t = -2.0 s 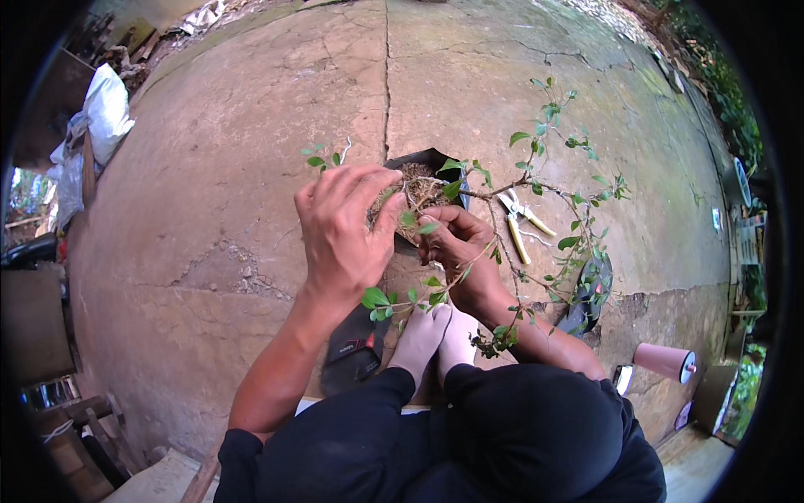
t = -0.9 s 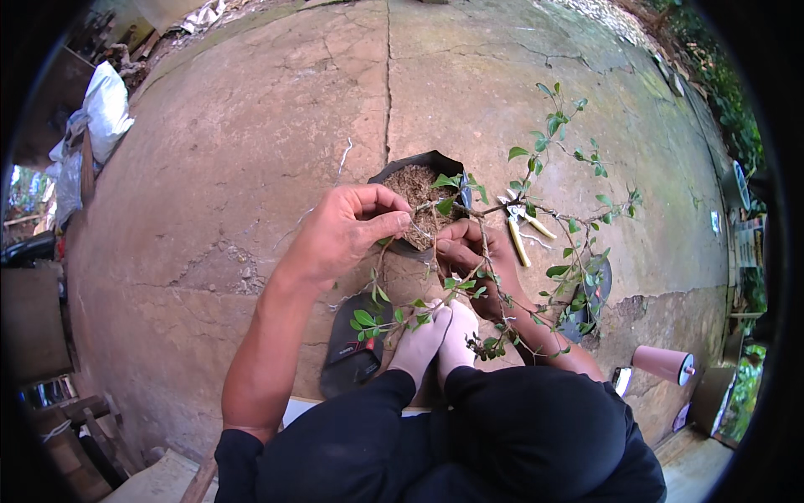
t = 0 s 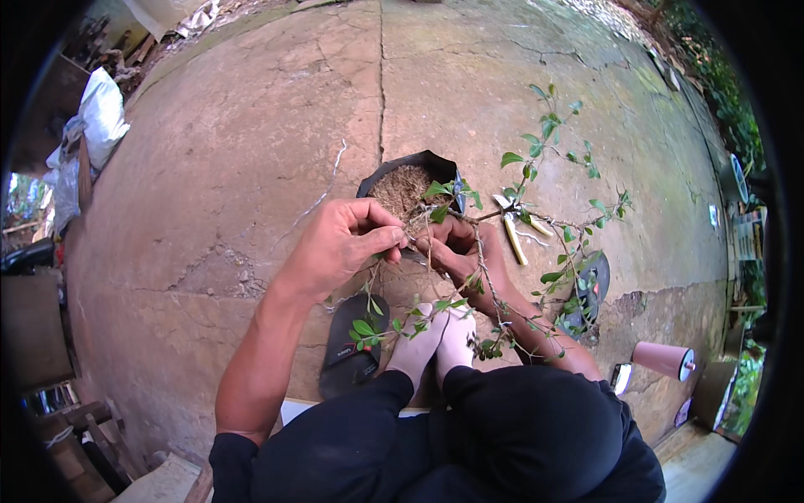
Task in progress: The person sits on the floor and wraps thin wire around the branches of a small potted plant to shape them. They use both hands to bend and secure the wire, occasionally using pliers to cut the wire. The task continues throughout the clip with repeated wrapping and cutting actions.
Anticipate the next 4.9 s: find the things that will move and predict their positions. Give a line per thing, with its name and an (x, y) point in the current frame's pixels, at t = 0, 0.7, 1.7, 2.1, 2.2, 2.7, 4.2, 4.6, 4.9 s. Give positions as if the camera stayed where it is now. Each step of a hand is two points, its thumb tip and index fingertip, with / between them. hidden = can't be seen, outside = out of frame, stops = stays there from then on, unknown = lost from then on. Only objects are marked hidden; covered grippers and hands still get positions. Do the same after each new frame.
thin silver shaping wire: (411, 236) (407, 245) (411, 238) (416, 234) (417, 232) (416, 240) (395, 236) (389, 230) (391, 226)
left hand: (398, 232)/(400, 236) (395, 238)/(395, 239) (394, 242)/(393, 238) (403, 239)/(397, 231) (403, 238)/(398, 230) (397, 242)/(400, 232) (388, 245)/(391, 221) (382, 238)/(389, 208) (379, 239)/(386, 208)
right hand: (421, 240)/(419, 248) (420, 244)/(413, 251) (419, 240)/(415, 246) (427, 238)/(416, 244) (427, 239)/(416, 245) (426, 251)/(410, 257) (414, 261)/(406, 246) (394, 262)/(388, 248) (399, 240)/(397, 233)

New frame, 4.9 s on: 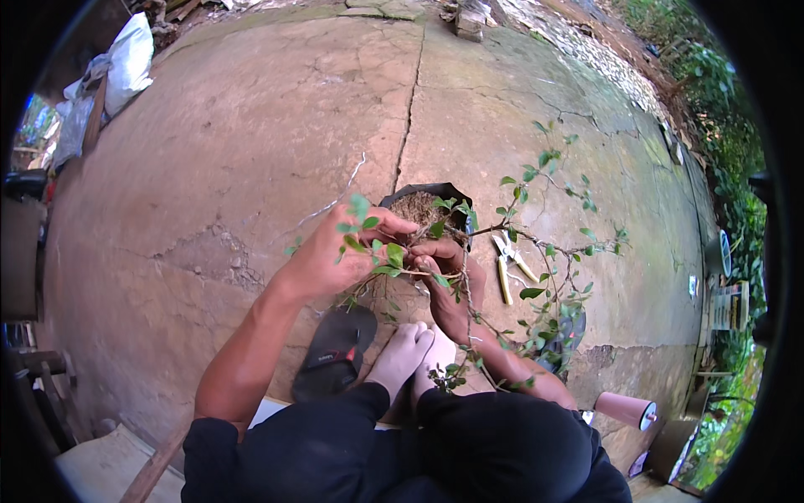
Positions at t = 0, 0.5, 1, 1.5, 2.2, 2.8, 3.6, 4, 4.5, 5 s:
small leafy plant in black bag pot: (460, 234) (460, 235) (459, 232) (463, 231) (461, 241) (453, 251) (458, 255) (458, 247) (460, 247) (455, 253)
thin silver shaping wire: (412, 244) (407, 246) (409, 241) (415, 235) (408, 250) (402, 265) (378, 248) (380, 238) (395, 249) (399, 270)
left hand: (401, 254)/(412, 227) (393, 254)/(398, 243) (395, 267)/(402, 246) (413, 268)/(410, 242) (403, 263)/(405, 258) (396, 277)/(395, 270) (405, 277)/(404, 278) (392, 272)/(391, 263) (394, 265)/(392, 253) (398, 279)/(402, 278)
right hand: (416, 259)/(415, 252) (405, 270)/(404, 258) (403, 254)/(404, 250) (423, 236)/(414, 231) (416, 254)/(407, 251) (404, 274)/(401, 256) (410, 268)/(416, 265) (402, 260)/(407, 249) (407, 257)/(411, 245) (405, 276)/(394, 277)

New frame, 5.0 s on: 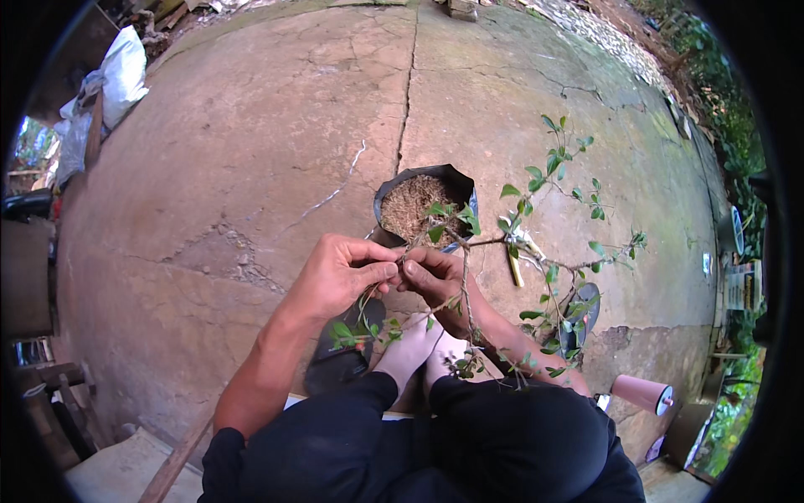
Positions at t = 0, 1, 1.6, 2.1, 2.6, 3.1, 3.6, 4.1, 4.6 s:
small leafy plant in black bag pot: (457, 236) (458, 220) (458, 227) (460, 212) stops
thin silver shaping wire: (400, 257) (413, 253) (417, 260) (419, 247) (420, 253) (413, 260) (404, 265) stops
left hand: (398, 266)/(403, 265) (415, 259)/(411, 254) (416, 264)/(411, 260) (418, 250)/(416, 247) (416, 257)/(414, 252) (411, 260)/(408, 262) (401, 258)/(404, 261) (395, 270)/(401, 264) (397, 274)/(401, 263)
right hand: (406, 262)/(396, 264) (405, 277)/(410, 258) (403, 274)/(415, 262) (408, 270)/(399, 256) (411, 267)/(419, 265) (417, 260)/(417, 262) (413, 262)/(416, 256) stops

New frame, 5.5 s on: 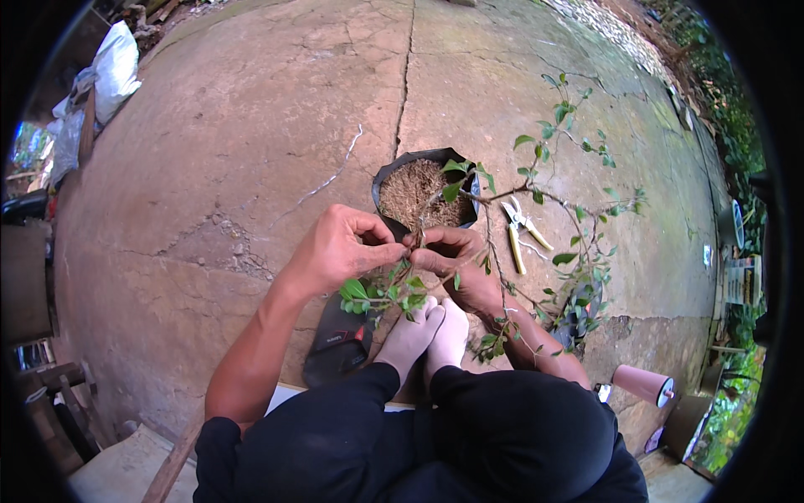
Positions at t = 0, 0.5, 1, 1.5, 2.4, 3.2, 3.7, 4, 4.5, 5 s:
small leafy plant in black bag pot: (461, 196) (463, 194) (463, 194) (463, 193) (465, 177) (477, 188) (495, 192) (509, 193) stops
thin silver shaping wire: (412, 246) (418, 241) (420, 243) (419, 242) (431, 242) (459, 243) (461, 229) (486, 233) (521, 228) (498, 243)
left hand: (396, 251)/(391, 249) (414, 252)/(410, 243) (415, 259)/(413, 244) (414, 256)/(413, 247) (429, 229)/(419, 230) (443, 227)/(441, 227) (450, 218)/(446, 183) (471, 221)/(483, 203) (488, 229)/(522, 224) (456, 231)/(492, 239)
right hand: (413, 254)/(406, 246) (419, 245)/(411, 234) (414, 248)/(407, 253) (410, 254)/(404, 263) (444, 256)/(444, 260) (478, 254)/(479, 251) (484, 259)/(479, 254) (512, 259)/(500, 248) (520, 249)/(512, 246) (503, 264)/(492, 248)

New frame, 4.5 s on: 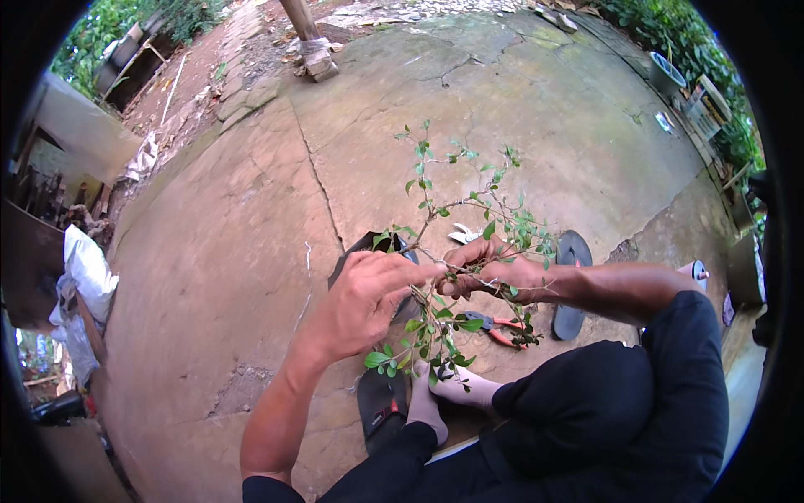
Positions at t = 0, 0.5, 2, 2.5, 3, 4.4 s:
small leafy plant in black bag pot: (417, 246) (414, 251) (398, 259) (393, 263) stops
thin silver shaping wire: (437, 273) (425, 296) (395, 307) (372, 298) (361, 305) (372, 315)
left hand: (407, 294)/(430, 274) (387, 309)/(413, 300) (396, 323)/(391, 311) (317, 295)/(332, 289) (332, 315)/(327, 297) (363, 326)/(355, 318)
right hand: (449, 288)/(444, 287) (442, 307)/(426, 300) (406, 316)/(405, 312) (403, 306)/(401, 301) (405, 312)/(402, 307) (381, 314)/(382, 312)

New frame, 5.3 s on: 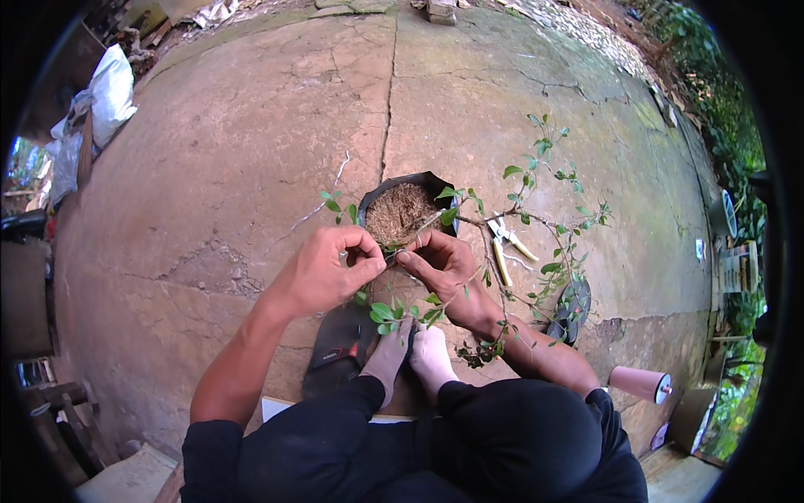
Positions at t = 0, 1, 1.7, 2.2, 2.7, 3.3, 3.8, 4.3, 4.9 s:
thin silver shaping wire: (392, 253) (407, 246) (397, 254) (402, 258) (397, 258) (389, 249) (382, 239) (393, 235) (389, 229)
left hand: (379, 266)/(374, 265) (397, 246)/(392, 233) (392, 254)/(392, 251) (388, 270)/(382, 263) (389, 271)/(383, 261) (383, 264)/(378, 250) (375, 246)/(369, 235) (377, 251)/(375, 235) (373, 244)/(368, 235)
right hand: (401, 256)/(402, 258) (403, 258)/(406, 259) (400, 264)/(404, 260) (404, 263)/(408, 257) (400, 264)/(401, 267) (398, 253)/(397, 257) (393, 257)/(390, 255) (399, 239)/(397, 241) (406, 230)/(399, 238)

